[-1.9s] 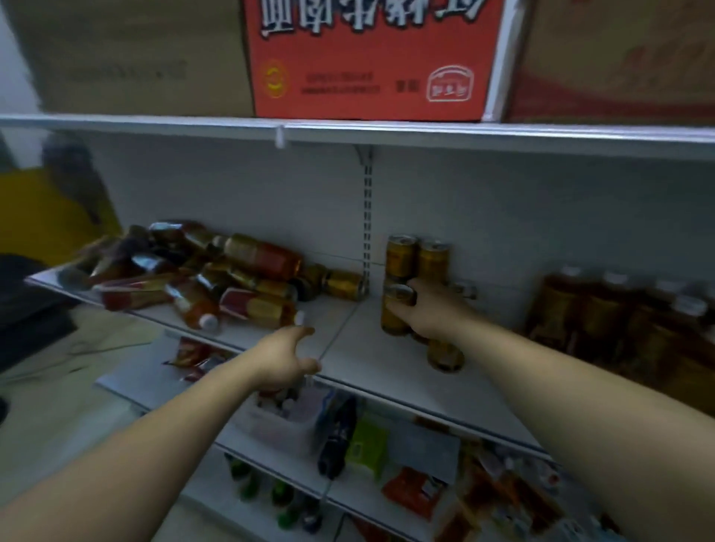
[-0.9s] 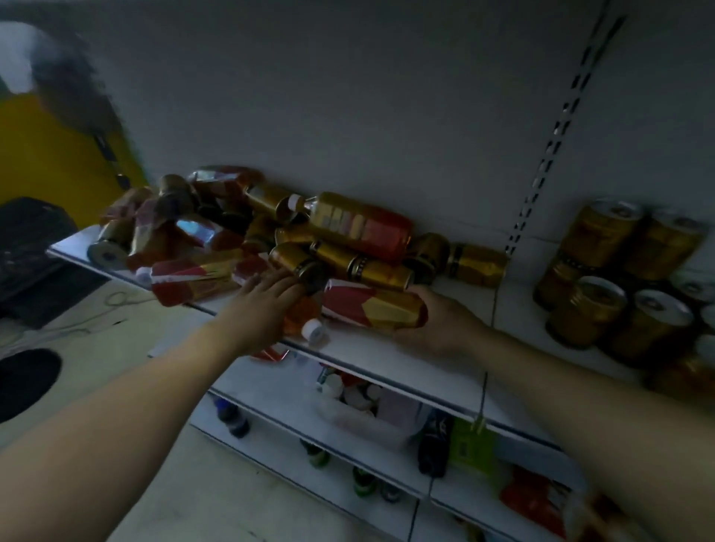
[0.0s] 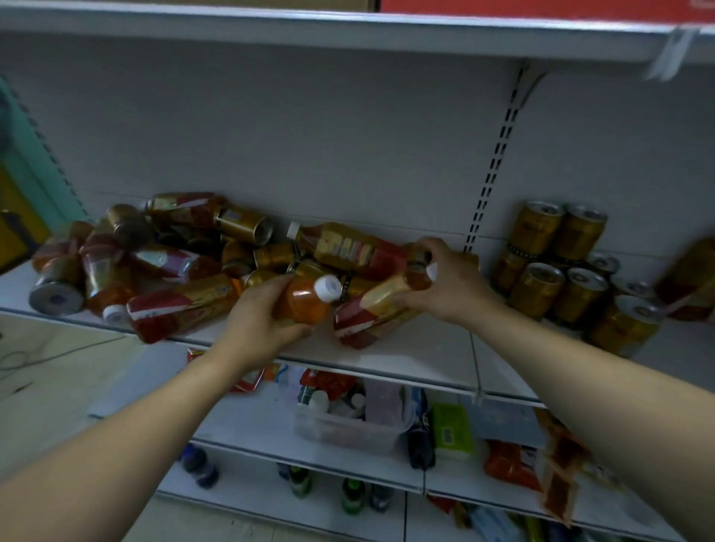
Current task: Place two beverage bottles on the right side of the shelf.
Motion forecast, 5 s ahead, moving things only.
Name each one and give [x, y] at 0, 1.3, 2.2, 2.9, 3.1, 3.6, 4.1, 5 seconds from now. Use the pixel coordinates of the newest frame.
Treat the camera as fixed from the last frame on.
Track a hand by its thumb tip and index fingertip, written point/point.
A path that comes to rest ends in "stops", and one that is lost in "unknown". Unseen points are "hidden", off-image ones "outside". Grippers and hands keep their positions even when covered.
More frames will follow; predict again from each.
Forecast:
small tea bottle with red and gold label: [302, 301] [222, 303] [256, 318] [305, 309] [344, 307] [548, 319] outside outside
small tea bottle with red and gold label: [380, 307] [361, 299] [383, 309] [392, 309] [418, 309] [656, 344] outside outside
left hand: [311, 323]/[295, 269] [246, 318]/[203, 273] [280, 339]/[239, 288] [327, 332]/[296, 276] [365, 329]/[338, 276] [580, 335]/[537, 280] outside outside
right hand: [388, 295]/[412, 239] [342, 298]/[360, 254] [361, 302]/[396, 261] [371, 304]/[405, 266] [397, 301]/[430, 265] [625, 316]/[677, 284] outside outside

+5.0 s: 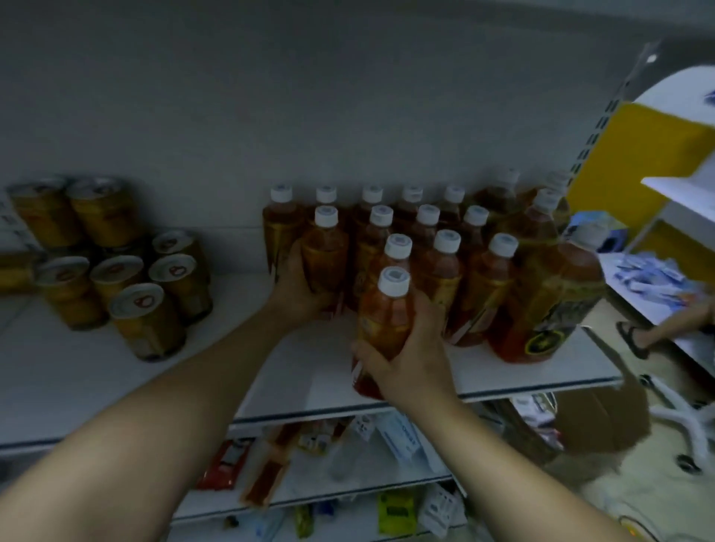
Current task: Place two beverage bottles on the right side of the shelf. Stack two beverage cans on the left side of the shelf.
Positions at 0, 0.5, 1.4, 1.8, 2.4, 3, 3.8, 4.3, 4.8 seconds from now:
small tea bottle with red and gold label: [385, 330] [385, 334] [334, 290] stops
gold drink can: outside outside outside outside outside outside outside outside [15, 385]
gold drink can: [17, 274] [17, 274] [17, 274] [17, 274] [17, 274] outside outside [52, 388] [147, 379]
left hand: [350, 292]/[323, 238] [343, 344]/[330, 291] [358, 322]/[314, 268] [247, 316]/[221, 279] outside outside outside outside [33, 413]/[26, 345]
right hand: [352, 344]/[402, 281] [374, 323]/[403, 274] [406, 252]/[418, 220] [368, 221]/[385, 196] outside/[81, 245] outside outside outside/[13, 355] [85, 399]/[156, 328]

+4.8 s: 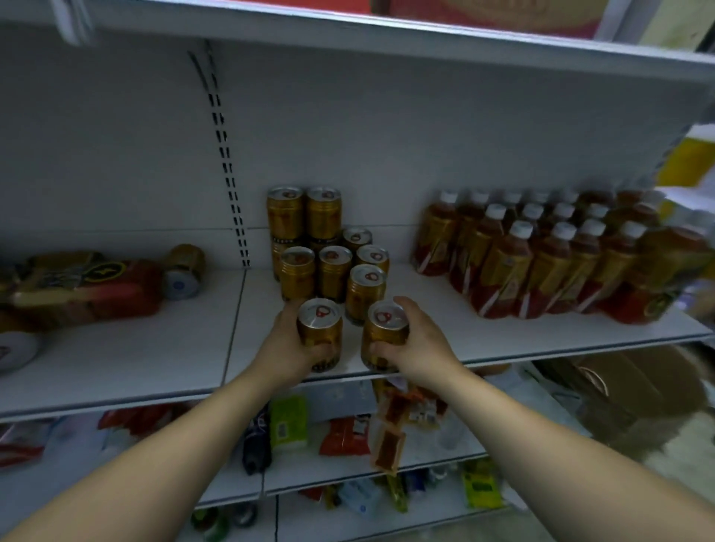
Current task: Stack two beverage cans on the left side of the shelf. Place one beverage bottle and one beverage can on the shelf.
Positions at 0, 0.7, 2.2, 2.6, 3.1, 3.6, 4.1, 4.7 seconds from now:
gold drink can: [320, 333] [299, 302] [295, 286] stops
gold drink can: [384, 334] [341, 314] [332, 289] stops
large energy drink bottle with lightning logo: [87, 291] [87, 291] [87, 291] [103, 288] [110, 278] [143, 263] [149, 259] [145, 287]
gold drink can: [183, 270] [183, 270] [183, 270] [181, 261] [193, 263] [210, 267] [207, 274] [251, 325]
left hand: [339, 352]/[324, 304] [319, 315]/[306, 278] [6, 323]/outside [67, 310]/[45, 256] [62, 293]/[57, 239] [128, 256]/[140, 221] [170, 267]/[137, 224] [157, 296]/[127, 238]
right hand: [368, 343]/[394, 295] [336, 324]/[342, 274] [126, 271]/[163, 251] [160, 271]/[177, 262] [175, 270]/[201, 247] [192, 283]/[213, 271] [175, 285]/[221, 253] [228, 326]/[275, 290]

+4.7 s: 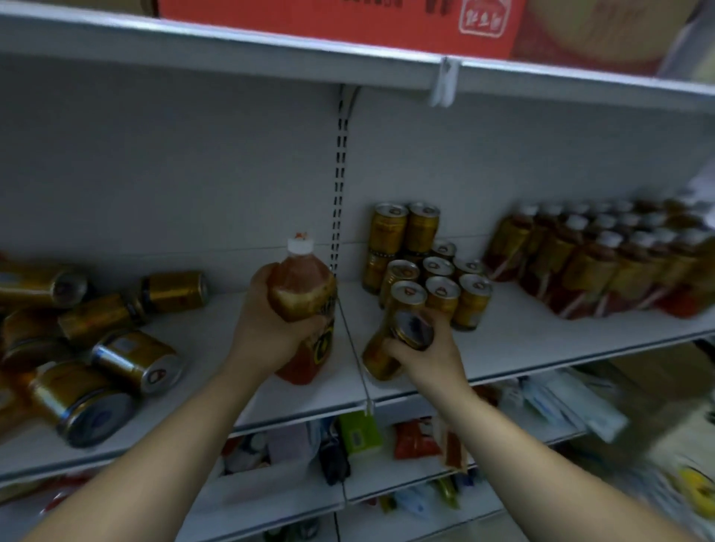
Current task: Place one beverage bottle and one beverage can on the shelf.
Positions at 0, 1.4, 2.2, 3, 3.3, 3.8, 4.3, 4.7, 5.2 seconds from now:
large energy drink bottle with lightning logo: [302, 311] [431, 324] [428, 310] outside outside outside outside outside [679, 245]
gold drink can: [397, 341] [495, 262] [411, 245] stops
left hand: [326, 319]/[289, 265] [467, 330]/[401, 281] [447, 329]/[409, 269] outside outside outside outside outside/[637, 308] outside/[634, 308]
right hand: [383, 343]/[413, 306] [479, 283]/[493, 261] [429, 262]/[434, 237] [686, 338]/[674, 324] [699, 331]/[694, 318] outside/[710, 304] outside outside [694, 244]/[685, 231]

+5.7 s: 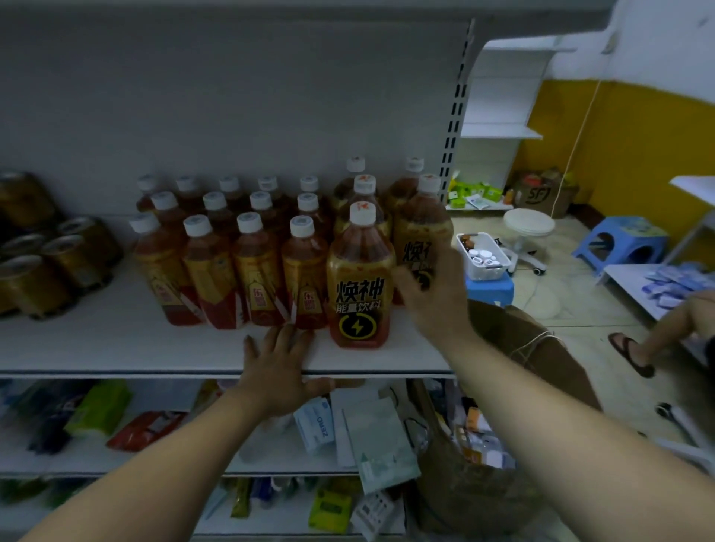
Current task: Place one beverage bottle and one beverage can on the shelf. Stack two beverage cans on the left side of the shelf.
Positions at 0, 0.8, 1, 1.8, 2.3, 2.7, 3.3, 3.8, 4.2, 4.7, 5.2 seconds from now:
gold drink can: outside outside outside outside outside outside outside outside outside [51, 205] [53, 194]
left hand: [335, 379]/[311, 323] [60, 336]/[70, 288] outside outside outside outside outside outside outside outside outside
right hand: [390, 263]/[426, 234] [89, 252]/[127, 193] outside/[22, 212] outside outside outside outside outside outside [17, 199]/[62, 177] [30, 201]/[42, 178]

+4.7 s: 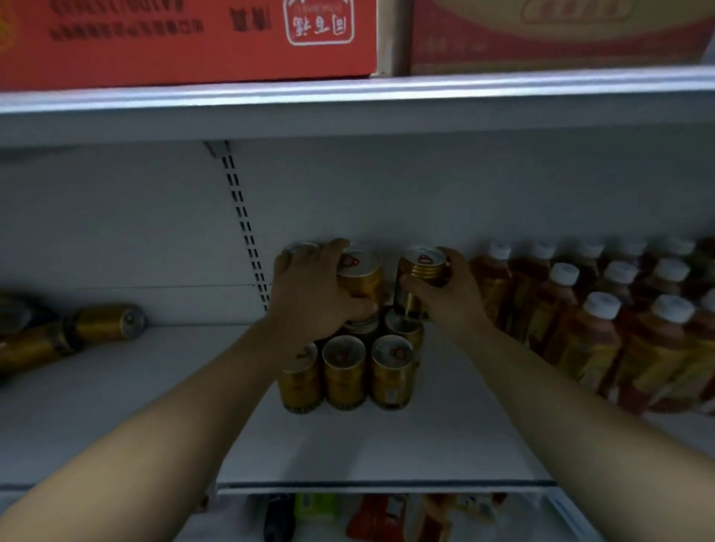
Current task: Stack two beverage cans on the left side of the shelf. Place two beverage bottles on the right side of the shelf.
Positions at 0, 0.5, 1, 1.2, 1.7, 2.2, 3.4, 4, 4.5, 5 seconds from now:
gold drink can: [359, 282] [360, 292] [359, 296] [359, 296] [359, 296] [359, 296] hidden hidden hidden hidden
gold drink can: [422, 280] [395, 265] [391, 269] [391, 269] [391, 269] [391, 269] hidden hidden hidden hidden
left hand: [376, 301]/[348, 233] [372, 313]/[356, 254] [320, 310]/[278, 279] [330, 348]/[286, 314] [333, 368]/[313, 323] [344, 372]/[318, 321] outside outside outside outside
right hand: [400, 277]/[428, 249] [377, 274]/[389, 250] [401, 282]/[421, 274] [400, 296]/[415, 298] [388, 298]/[412, 297] [387, 310]/[388, 293] outside outside outside outside

